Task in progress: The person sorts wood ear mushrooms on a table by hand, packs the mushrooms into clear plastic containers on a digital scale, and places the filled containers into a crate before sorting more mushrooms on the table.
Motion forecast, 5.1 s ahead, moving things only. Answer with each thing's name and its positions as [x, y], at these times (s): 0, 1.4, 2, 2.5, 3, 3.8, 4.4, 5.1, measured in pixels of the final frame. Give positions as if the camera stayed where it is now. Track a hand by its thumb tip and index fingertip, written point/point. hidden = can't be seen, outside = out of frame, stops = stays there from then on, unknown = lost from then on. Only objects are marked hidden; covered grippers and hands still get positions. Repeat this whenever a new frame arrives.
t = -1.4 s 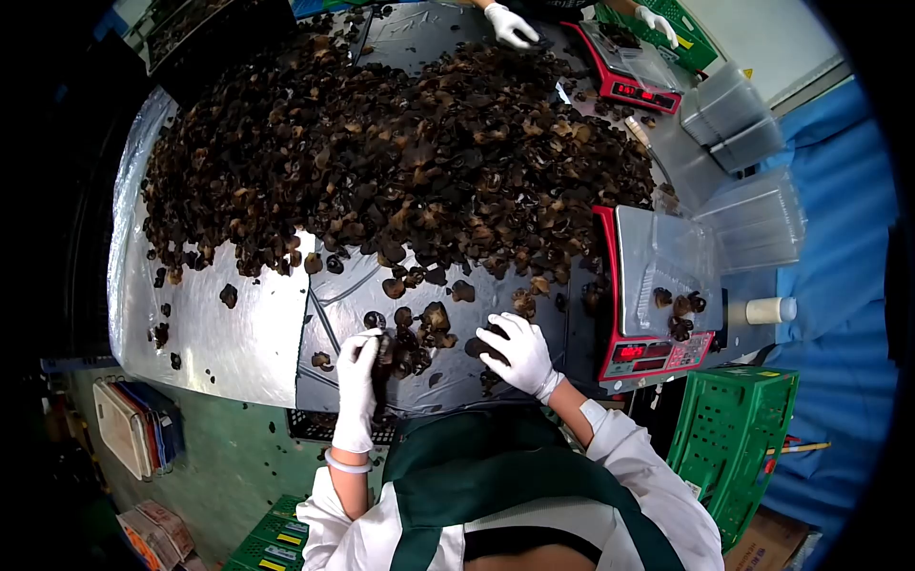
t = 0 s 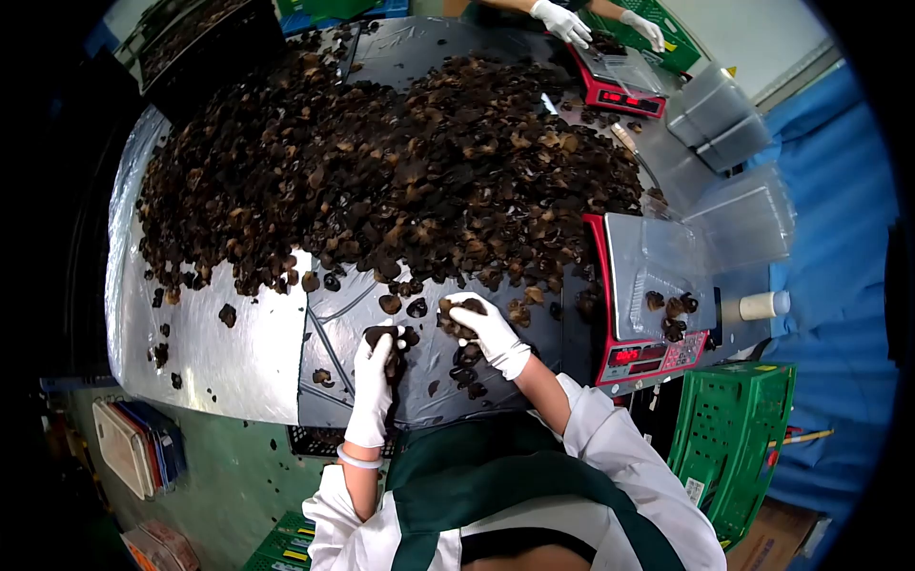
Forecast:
handful of wood ear mushrooms: [459, 320] [701, 310] hidden hidden hidden hidden hidden hidden
handful of wood ear mushrooms: [389, 347] [672, 298] hidden hidden hidden hidden hidden hidden
handful of wood ear mushrooms: hidden hidden hidden [451, 343] [415, 350] [415, 346] [399, 343] [403, 378]
left hand: [387, 338]/[390, 326] [657, 293]/[661, 274] [433, 377]/[431, 377] [451, 344]/[449, 337] [409, 350]/[408, 338] [421, 359]/[412, 332] [407, 350]/[402, 331] [383, 364]/[406, 352]
right hand: [454, 312]/[447, 304] [728, 307]/[724, 295] [558, 332]/[552, 326] [506, 332]/[504, 310] [494, 358]/[504, 340] [524, 326]/[520, 315] [479, 419]/[466, 379] [500, 356]/[489, 352]

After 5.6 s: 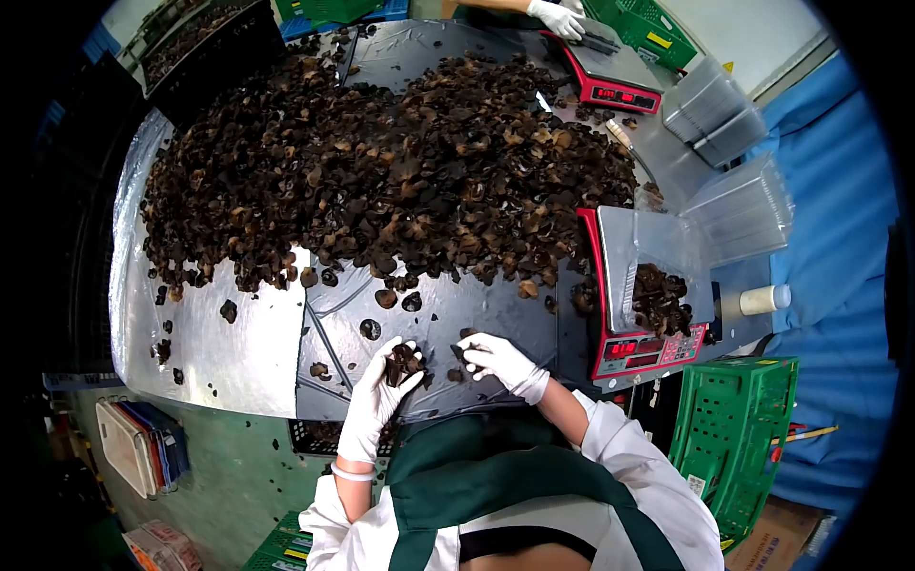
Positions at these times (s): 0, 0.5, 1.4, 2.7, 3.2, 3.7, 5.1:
handful of wood ear mushrooms: [402, 365] [401, 347] [409, 389] hidden hidden hidden hidden
left hand: [381, 356]/[398, 340] [375, 340]/[399, 324] [419, 401]/[413, 384] [406, 271]/[383, 235] [416, 266]/[403, 240] [434, 354]/[431, 343] [375, 343]/[376, 323]
right hand: [465, 355]/[456, 350] [478, 323]/[450, 324] [442, 385]/[438, 367] [553, 260]/[572, 218] [437, 270]/[424, 233] [475, 360]/[460, 337] [484, 320]/[467, 298]

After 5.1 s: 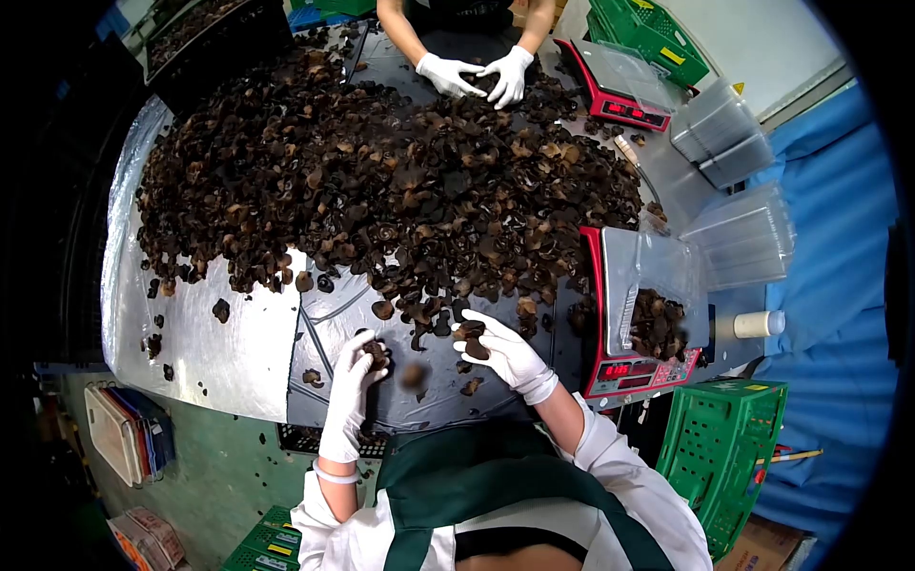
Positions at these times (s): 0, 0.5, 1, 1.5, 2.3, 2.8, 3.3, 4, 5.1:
handful of wood ear mushrooms: [375, 355] [413, 368] [417, 378] [415, 387] [334, 393] [388, 382] [394, 381] [365, 366] [412, 334]
left hand: [370, 355]/[371, 335] [431, 365]/[428, 356] [414, 369]/[419, 374] [410, 372]/[417, 381] [320, 377]/[326, 374] [386, 368]/[394, 367] [396, 381]/[397, 375] [363, 365]/[364, 346] [415, 327]/[416, 312]
right hand: [482, 337]/[465, 314] [448, 377]/[428, 343] [429, 373]/[427, 370] [431, 372]/[432, 361] [413, 387]/[402, 370] [436, 352]/[419, 358] [422, 338]/[427, 330] [467, 315]/[462, 312] [487, 361]/[478, 350]

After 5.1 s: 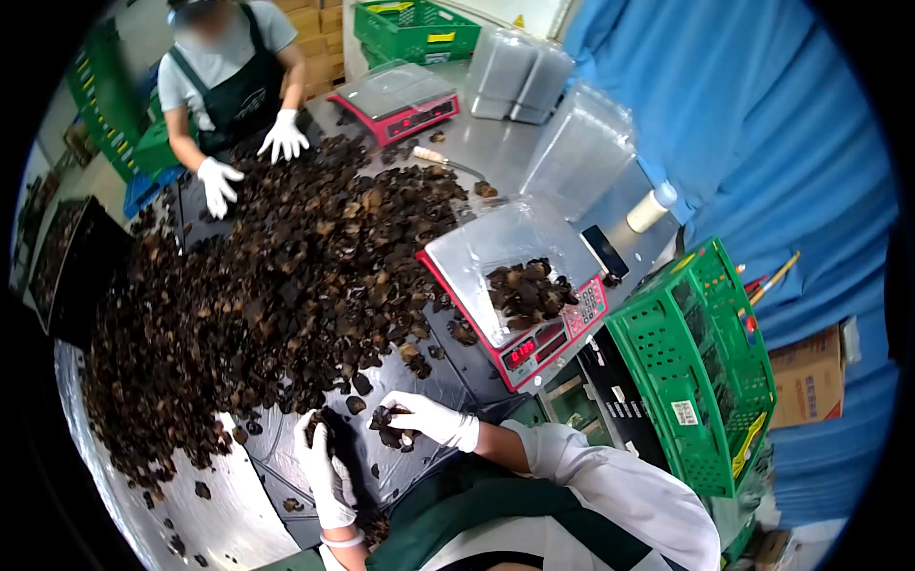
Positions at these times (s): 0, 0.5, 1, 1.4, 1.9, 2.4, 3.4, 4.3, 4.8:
clear plastic clamshell container: [515, 268] [515, 268] [515, 268] [515, 268] [515, 268] [529, 289] [579, 343] [726, 408] hidden
handful of wood ear mushrooms: [326, 433] [484, 309] [468, 316] [499, 290] [448, 339] hidden hidden hidden hidden
left hand: [324, 426]/[318, 413] [495, 317]/[486, 289] [466, 305]/[463, 294] [512, 290]/[502, 274] [444, 329]/[433, 313] [491, 323]/[484, 317] [557, 317]/[558, 297] [474, 308]/[472, 303] [522, 359]/[514, 348]
right hand: [385, 422]/[374, 417] [571, 266]/[563, 257] [603, 237]/[590, 237] [598, 245]/[588, 245] [597, 238]/[587, 224] [573, 289]/[578, 267] [621, 333]/[628, 288] [735, 412]/[741, 413] [687, 179]/[691, 158]

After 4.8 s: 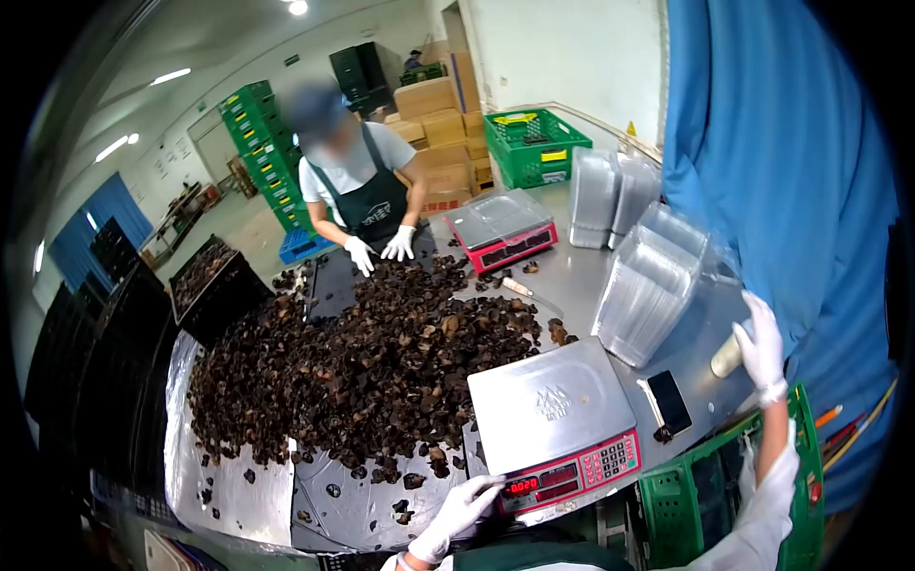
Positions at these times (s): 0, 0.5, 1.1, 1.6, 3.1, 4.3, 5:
clear plastic clamshell container: hidden [650, 281] [556, 403] stops
left hand: [497, 491]/[499, 480] [414, 530]/[415, 522] [351, 514]/[355, 508] [331, 483]/[319, 465] [361, 502]/[355, 491] [369, 492]/[381, 483] [359, 494]/[369, 482]
right hand: [739, 327]/[746, 297] [664, 293]/[675, 292] [556, 452]/[565, 449] [424, 466]/[423, 448] [409, 519]/[397, 508] [384, 484]/[380, 472] [368, 493]/[369, 487]

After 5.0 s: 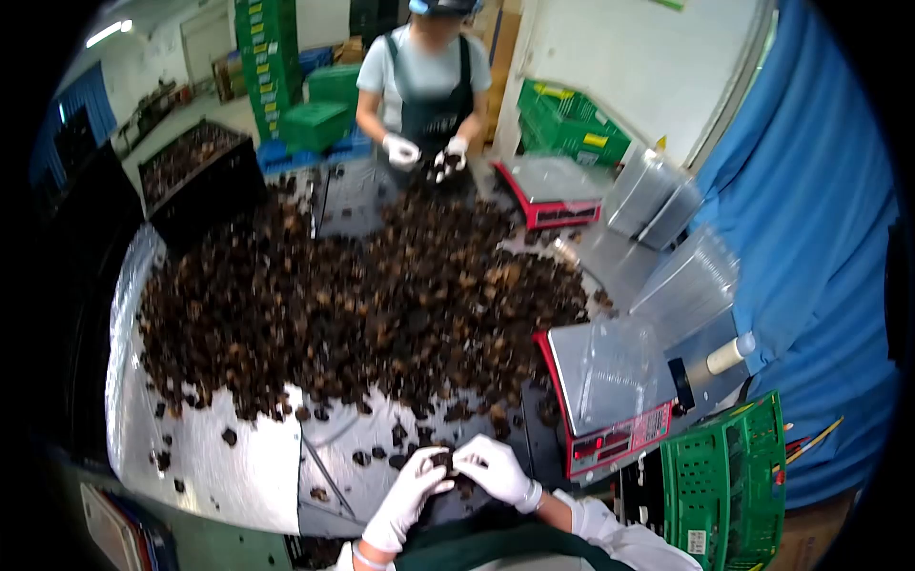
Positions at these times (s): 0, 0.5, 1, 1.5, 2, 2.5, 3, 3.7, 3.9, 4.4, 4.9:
handful of wood ear mushrooms: hidden hidden hidden hidden hidden hidden hidden [403, 460] [400, 450] [461, 427] [607, 371]
handful of wood ear mushrooms: hidden hidden hidden hidden hidden hidden hidden [423, 461] [435, 444] [523, 425] [649, 373]
left hand: [441, 467]/[443, 450] [439, 476]/[436, 472] [428, 492]/[427, 490] [403, 489]/[395, 470] [452, 485]/[448, 467] [407, 478]/[394, 463] [416, 489]/[389, 449] [410, 475]/[408, 450] [398, 460]/[395, 444] [439, 414]/[453, 404] [610, 377]/[601, 362]
right hand: [458, 465]/[458, 458] [451, 484]/[450, 476] [452, 502]/[451, 498] [503, 433]/[500, 418] [487, 469]/[482, 442] [463, 494]/[461, 442] [429, 485]/[397, 441] [426, 471]/[414, 458] [429, 450]/[426, 439] [525, 399]/[504, 396] [641, 376]/[645, 361]

